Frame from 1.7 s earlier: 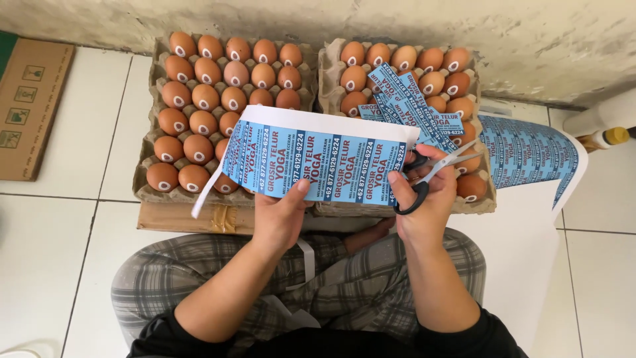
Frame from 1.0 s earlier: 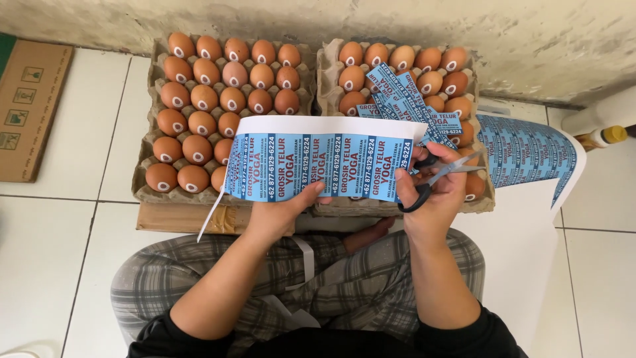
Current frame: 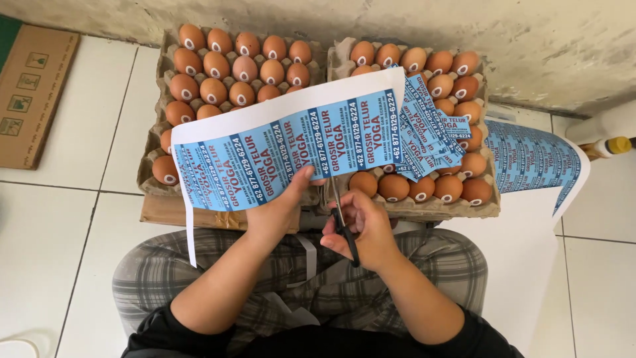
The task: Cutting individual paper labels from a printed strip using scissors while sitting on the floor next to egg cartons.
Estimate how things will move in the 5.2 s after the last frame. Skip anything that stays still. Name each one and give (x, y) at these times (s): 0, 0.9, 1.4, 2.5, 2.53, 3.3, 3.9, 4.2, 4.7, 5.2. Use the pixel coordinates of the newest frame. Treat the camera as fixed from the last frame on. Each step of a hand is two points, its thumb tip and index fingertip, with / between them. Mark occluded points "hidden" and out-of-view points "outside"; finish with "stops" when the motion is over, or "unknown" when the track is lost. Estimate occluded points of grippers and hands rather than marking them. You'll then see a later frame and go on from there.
black-handled scissors: (342, 221) (350, 221) (352, 221) (350, 221) (350, 221) (352, 219) (353, 219) (354, 219) (356, 219) (359, 221)
long strip of blue printed labels: (288, 144) (309, 155) (313, 155) (305, 153) (305, 153) (313, 160) (316, 167) (318, 169) (322, 171) (327, 176)
left hand: (307, 174)/(298, 156) (334, 184)/(317, 165) (337, 186)/(313, 164) (322, 184)/(315, 167) (322, 184)/(315, 167) (338, 193)/(322, 174) (340, 198)/(324, 178) (345, 199)/(328, 177) (344, 201)/(327, 179) (348, 206)/(335, 188)
right hand: (322, 241)/(333, 206) (327, 231)/(337, 199) (329, 230)/(342, 202) (328, 229)/(342, 206) (328, 230)/(342, 207) (327, 231)/(339, 203) (331, 233)/(346, 204) (330, 236)/(348, 202) (332, 231)/(348, 202) (334, 230)/(351, 206)

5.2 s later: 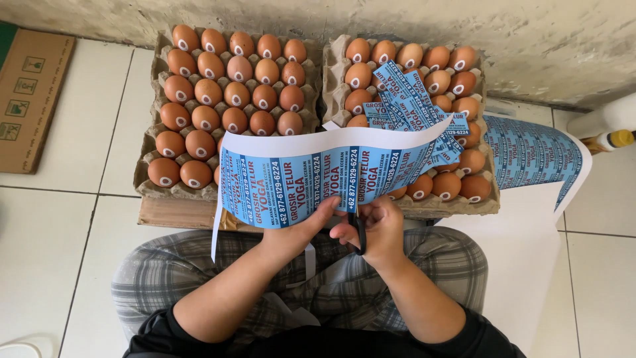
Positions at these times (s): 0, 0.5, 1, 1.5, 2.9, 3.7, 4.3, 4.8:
black-handled scissors: (358, 221) (362, 223) (365, 225) (368, 225) (431, 209) (417, 180) (402, 190) (389, 192)
long strip of blue printed labels: (324, 176) (327, 181) (330, 185) (333, 189) (226, 129) (342, 165) (337, 142) (316, 131)
left hand: (346, 206)/(332, 187) (336, 210)/(332, 192) (352, 214)/(338, 193) (352, 214)/(338, 192) (272, 168)/(252, 141) (332, 205)/(298, 128) (339, 203)/(343, 164) (317, 186)/(309, 149)
right hand: (332, 230)/(349, 205) (335, 228)/(356, 208) (336, 231)/(367, 217) (336, 226)/(367, 220) (389, 236)/(413, 183) (381, 179)/(392, 155) (365, 186)/(387, 156) (358, 198)/(376, 158)

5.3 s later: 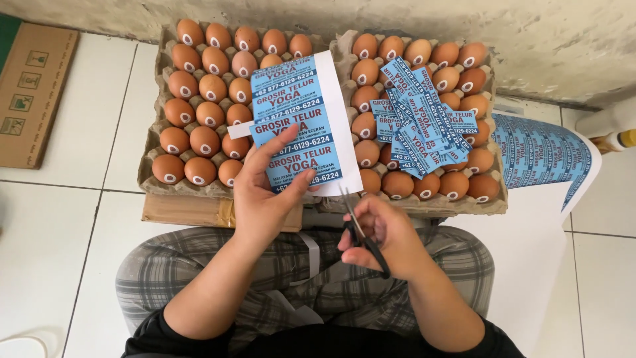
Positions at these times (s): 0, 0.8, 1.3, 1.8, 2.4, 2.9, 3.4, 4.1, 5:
long strip of blue printed labels: (296, 111) (311, 117) (313, 119) (313, 120) (313, 120) (311, 119) (311, 119) (316, 122) (323, 132)
left hand: (310, 173)/(290, 131) (321, 179)/(307, 136) (323, 181)/(310, 139) (324, 182)/(310, 139) (323, 182)/(310, 141) (323, 182)/(310, 141) (323, 181)/(310, 141) (328, 187)/(315, 144) (336, 194)/(326, 153)
right hand: (345, 259)/(352, 218) (345, 242)/(350, 212) (346, 241)/(350, 210) (347, 242)/(350, 209) (346, 240)/(351, 209) (345, 239)/(351, 211) (343, 237)/(350, 213) (343, 245)/(361, 190) (347, 246)/(369, 186)

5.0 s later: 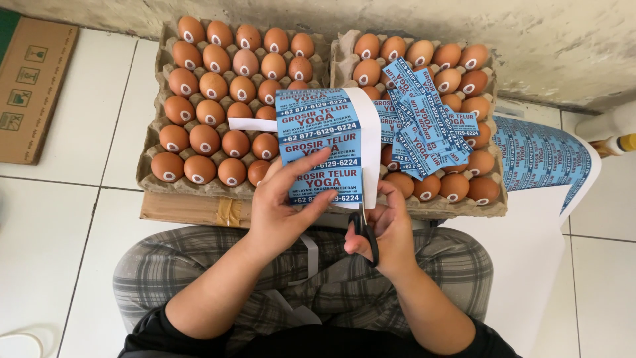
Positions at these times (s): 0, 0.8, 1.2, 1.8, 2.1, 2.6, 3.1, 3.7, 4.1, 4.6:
black-handled scissors: (364, 222) (366, 221) (370, 223) (372, 224) (377, 229) (377, 229) (380, 231) stops
long strip of blue printed labels: (324, 131) (327, 134) (333, 138) (334, 139) (337, 140) (337, 139) (341, 138) (343, 139) stops
left hand: (337, 194)/(327, 152) (340, 199)/(333, 159) (345, 207)/(339, 166) (345, 207)/(340, 166) (351, 212)/(349, 170) (350, 212)/(349, 170) (352, 214)/(351, 173) (355, 217)/(353, 177) stops
right hand: (347, 246)/(370, 185) (346, 240)/(369, 185) (351, 246)/(376, 181) (350, 241)/(377, 177) (352, 243)/(388, 161) (355, 239)/(389, 163) (357, 239)/(394, 160) (358, 241)/(396, 162) (363, 240)/(398, 164) (362, 236)/(397, 164)

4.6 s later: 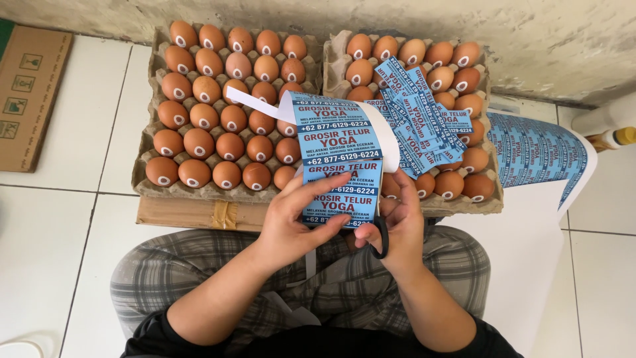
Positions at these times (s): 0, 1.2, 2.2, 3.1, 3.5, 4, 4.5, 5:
black-handled scissors: (380, 231) (421, 192) (407, 176) (346, 223) stops
long strip of blue printed labels: (340, 139) (315, 87) stops
small blue two-label piece: hidden (335, 213) (338, 157) (327, 151) (332, 155) stops
left hand: (353, 218)/(351, 176) (330, 227)/(335, 159) (321, 181)/(318, 154) (326, 185)/(308, 153) (330, 190)/(312, 157) stops
right hand: (357, 236)/(391, 164) (388, 219)/(404, 172) (373, 175)/(397, 155) (328, 240)/(336, 207) (328, 239)/(337, 207) stops

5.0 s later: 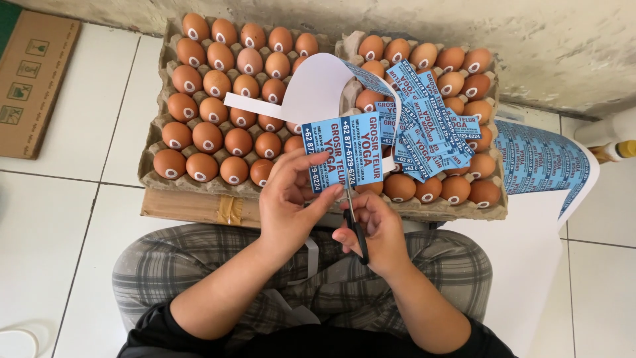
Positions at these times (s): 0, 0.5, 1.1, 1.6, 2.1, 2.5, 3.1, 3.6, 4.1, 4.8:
small blue two-label piece: (343, 151) (342, 151) (329, 158) (327, 158) (334, 168) (334, 168) (337, 171) (340, 176) (345, 182) (345, 180)
left hand: (338, 187)/(323, 155) (340, 186)/(324, 155) (319, 174)/(315, 140) (324, 183)/(321, 143) (332, 192)/(328, 154) (332, 193)/(329, 152) (337, 195)/(337, 155) (339, 199)/(339, 159) (342, 206)/(344, 165) (343, 207)/(346, 165)

